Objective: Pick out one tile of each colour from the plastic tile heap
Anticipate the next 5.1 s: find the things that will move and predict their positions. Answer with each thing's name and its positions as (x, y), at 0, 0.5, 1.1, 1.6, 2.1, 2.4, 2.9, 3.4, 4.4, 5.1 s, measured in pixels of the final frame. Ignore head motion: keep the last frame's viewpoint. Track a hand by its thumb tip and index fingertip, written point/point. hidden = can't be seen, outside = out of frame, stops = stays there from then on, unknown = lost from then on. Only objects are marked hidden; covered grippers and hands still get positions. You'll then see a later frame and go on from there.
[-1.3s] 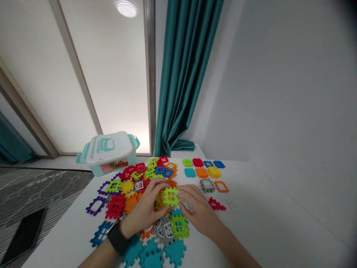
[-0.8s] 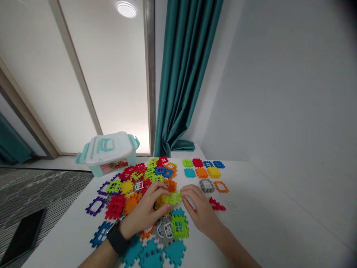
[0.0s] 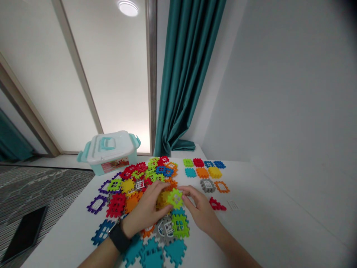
lime green square-window tile: (175, 199) (184, 205) (205, 230) (206, 229) (205, 222) (185, 205) (165, 187) (167, 196) (170, 190) (169, 190)
left hand: (170, 206)/(172, 190) (169, 207)/(171, 201) (171, 211)/(176, 210) (173, 215)/(180, 213) (172, 213)/(178, 213) (170, 199)/(172, 201) (163, 188)/(165, 188) (164, 195)/(168, 187) (166, 199)/(166, 182) (166, 198)/(166, 181)
right hand: (182, 196)/(177, 192) (182, 197)/(178, 195) (191, 194)/(186, 195) (208, 237)/(199, 220) (211, 235)/(201, 216) (191, 215)/(185, 200) (172, 195)/(165, 183) (175, 198)/(174, 198) (171, 198)/(170, 196) (178, 197)/(174, 185)

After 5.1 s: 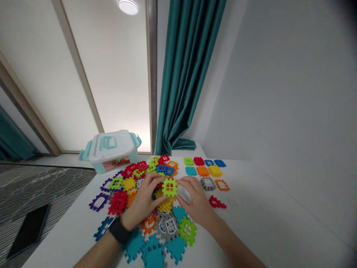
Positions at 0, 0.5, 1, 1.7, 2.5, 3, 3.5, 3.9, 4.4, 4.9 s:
lime green square-window tile: (170, 188) (170, 187) (170, 187) (172, 191) (172, 192) (170, 191) (171, 193) (172, 192) (173, 181) (183, 168)
left hand: (167, 196)/(167, 179) (160, 192)/(165, 180) (160, 192)/(164, 182) (163, 190)/(163, 195) (167, 193)/(166, 196) (165, 200)/(165, 187) (165, 202)/(166, 185) (166, 201)/(167, 185) (167, 190)/(168, 177) (178, 174)/(178, 165)
right hand: (179, 195)/(175, 183) (180, 195)/(176, 185) (179, 194)/(176, 188) (179, 189)/(180, 193) (182, 193)/(178, 193) (177, 201)/(174, 185) (176, 202)/(173, 184) (176, 201)/(173, 183) (189, 187)/(184, 174) (207, 183)/(202, 173)

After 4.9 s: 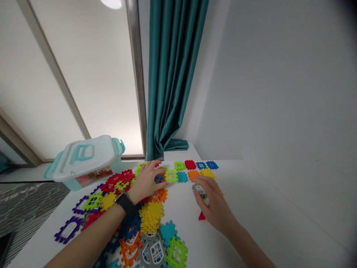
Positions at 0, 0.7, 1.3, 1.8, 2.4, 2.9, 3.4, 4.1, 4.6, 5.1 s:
lime green square-window tile: (171, 176) (179, 165) stops
left hand: (166, 183)/(167, 172) (176, 168)/(175, 162) (177, 168)/(175, 163) (177, 168)/(175, 164) (177, 169)/(175, 164) (177, 169)/(174, 163) (178, 171)/(174, 164) (170, 175)/(171, 172) (166, 196)/(169, 192) (164, 227)/(167, 228)
right hand: (197, 193)/(191, 181) (202, 190)/(196, 180) (203, 190)/(196, 180) (203, 191)/(196, 180) (202, 191)/(196, 180) (202, 190)/(196, 179) (203, 190)/(196, 179) (198, 193)/(191, 185) (191, 201)/(183, 200) (184, 224)/(174, 229)

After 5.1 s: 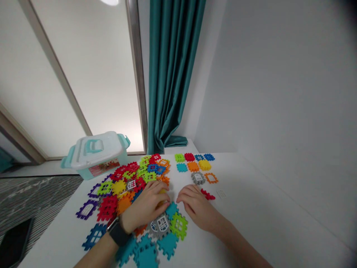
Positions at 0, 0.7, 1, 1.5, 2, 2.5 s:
lime green arched-window tile: (178, 226) (178, 226) (178, 226) (178, 226) (179, 220) (171, 196)
solid teal tile: (172, 210) (175, 200) stops
left hand: (169, 204)/(171, 206) (168, 207)/(171, 208) (167, 206)/(171, 205) (169, 212)/(174, 208) (170, 212)/(173, 210) (163, 196)/(164, 198)
right hand: (185, 203)/(177, 207) (187, 203)/(175, 201) (187, 205)/(175, 197) (183, 213)/(181, 210) (183, 223)/(185, 218) (174, 191)/(177, 194)

